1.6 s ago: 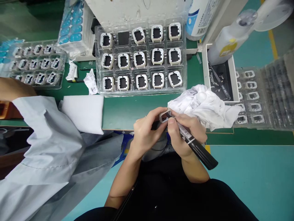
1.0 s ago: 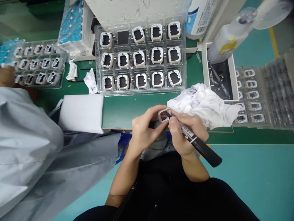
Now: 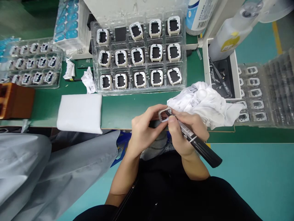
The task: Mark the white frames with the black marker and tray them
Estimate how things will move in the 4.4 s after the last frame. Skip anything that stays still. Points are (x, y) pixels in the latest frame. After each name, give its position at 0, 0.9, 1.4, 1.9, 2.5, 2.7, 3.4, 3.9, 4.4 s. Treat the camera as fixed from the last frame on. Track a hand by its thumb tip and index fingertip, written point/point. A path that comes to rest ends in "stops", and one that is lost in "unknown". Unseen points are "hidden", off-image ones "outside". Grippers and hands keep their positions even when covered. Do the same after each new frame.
black marker: (195, 141) (197, 142) (194, 142) (194, 142) (195, 140) (196, 140) (200, 146) (198, 146) (200, 141)
white square frame: (165, 115) (164, 114) (165, 115) (165, 115) (165, 115) (165, 115) (165, 114) (164, 113) (119, 50)
left hand: (169, 120)/(167, 108) (172, 121)/(166, 106) (170, 120)/(166, 107) (168, 119)/(167, 108) (169, 119)/(167, 107) (172, 121)/(167, 107) (174, 126)/(167, 107) (171, 123)/(168, 106) (134, 64)/(117, 37)
right hand: (169, 117)/(172, 118) (168, 119)/(174, 120) (167, 119)/(172, 118) (169, 117)/(172, 118) (171, 116)/(171, 120) (171, 117)/(172, 120) (172, 122)/(176, 122) (170, 124)/(176, 124) (177, 121)/(184, 124)

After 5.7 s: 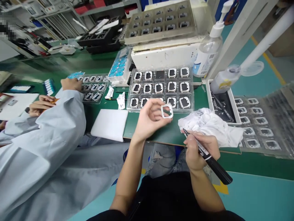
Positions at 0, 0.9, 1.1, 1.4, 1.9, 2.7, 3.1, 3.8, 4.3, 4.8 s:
black marker: (207, 156) (198, 151) (198, 151) (197, 151) (199, 151) (197, 150) (198, 150) (200, 150) stops
white square frame: (167, 111) (174, 131) stops
left hand: (175, 122)/(163, 106) (178, 134)/(174, 127) (177, 134)/(174, 127) (176, 134)/(175, 128) (176, 134)/(176, 129) (176, 134)/(175, 128) (176, 134)/(176, 128) (180, 136)/(174, 126) (179, 135)/(174, 126) (176, 135)/(176, 127)
right hand: (187, 136)/(191, 137) (178, 131)/(180, 133) (178, 131)/(181, 133) (178, 131)/(181, 132) (179, 129)/(180, 132) stops

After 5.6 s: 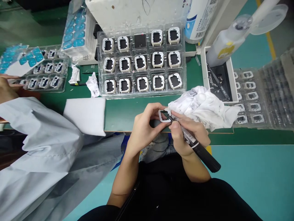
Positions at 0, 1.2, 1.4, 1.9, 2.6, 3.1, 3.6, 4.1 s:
black marker: (194, 144) (188, 144) (187, 144) (189, 144) (195, 143) (189, 148) (196, 150) (198, 146)
white square frame: (165, 115) (166, 116) (166, 116) (168, 117) (165, 116) (165, 116) (162, 113) (140, 41)
left hand: (170, 122)/(165, 108) (166, 120)/(164, 111) (166, 120)/(164, 111) (166, 120)/(166, 113) (170, 121)/(164, 111) (173, 125)/(162, 111) (172, 123)/(160, 105) (142, 47)/(141, 37)
right hand: (171, 121)/(174, 122) (169, 121)/(170, 125) (167, 122)/(169, 123) (169, 120)/(170, 121) (172, 121)/(173, 124) (167, 126)/(169, 129) (174, 128)/(180, 127) (177, 124)/(183, 126)

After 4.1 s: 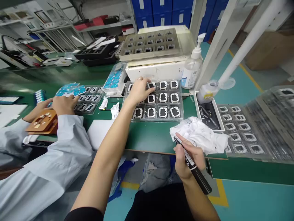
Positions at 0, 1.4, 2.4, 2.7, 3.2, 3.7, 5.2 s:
black marker: (192, 166) (190, 166) (179, 155) (179, 155) (179, 155) (178, 157) (180, 157)
white square frame: (163, 85) (152, 132) (159, 134) (159, 134) (160, 135) stops
left hand: (152, 89)/(152, 84) (162, 133)/(158, 131) (169, 134)/(165, 141) (170, 134)/(164, 142) (167, 136)/(163, 144) (164, 136)/(159, 146) (166, 137)/(162, 145)
right hand: (175, 146)/(180, 147) (172, 146)/(178, 146) (163, 137)/(163, 138) stops

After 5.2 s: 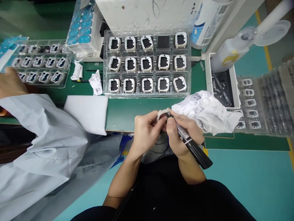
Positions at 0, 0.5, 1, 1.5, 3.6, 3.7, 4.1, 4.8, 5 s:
black marker: (189, 142) (191, 143) (191, 141) (191, 141) hidden hidden (195, 149) (203, 152) (208, 146)
white square frame: (164, 115) (163, 114) (164, 114) (164, 115) (156, 118) (156, 118) (155, 115) (159, 108) (158, 51)
left hand: (169, 117)/(163, 125) (178, 117)/(168, 122) (177, 115)/(168, 123) (176, 116)/(167, 125) (171, 121)/(165, 124) (170, 120)/(165, 124) (167, 115)/(165, 117) (170, 106)/(164, 108) (164, 57)/(155, 52)

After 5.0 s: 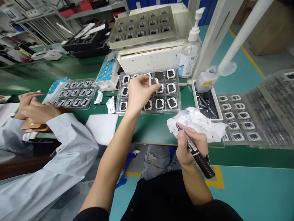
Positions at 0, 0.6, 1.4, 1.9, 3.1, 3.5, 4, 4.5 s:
black marker: (195, 152) (195, 153) (195, 153) (198, 155) (180, 144) (178, 142) stops
white square frame: (154, 83) (159, 74) (159, 74) hidden (153, 79) stops
white square frame: (170, 74) (170, 74) (170, 74) (171, 70) (158, 123) (160, 124) stops
left hand: (158, 86)/(152, 84) (159, 78)/(155, 70) (163, 72)/(161, 74) (168, 71)/(166, 70) (168, 123)/(163, 125) (168, 123)/(164, 127) stops
right hand: (177, 133)/(184, 134) (177, 132)/(182, 135) (178, 132)/(182, 134) (180, 134)/(185, 136) (161, 129)/(163, 127) stops

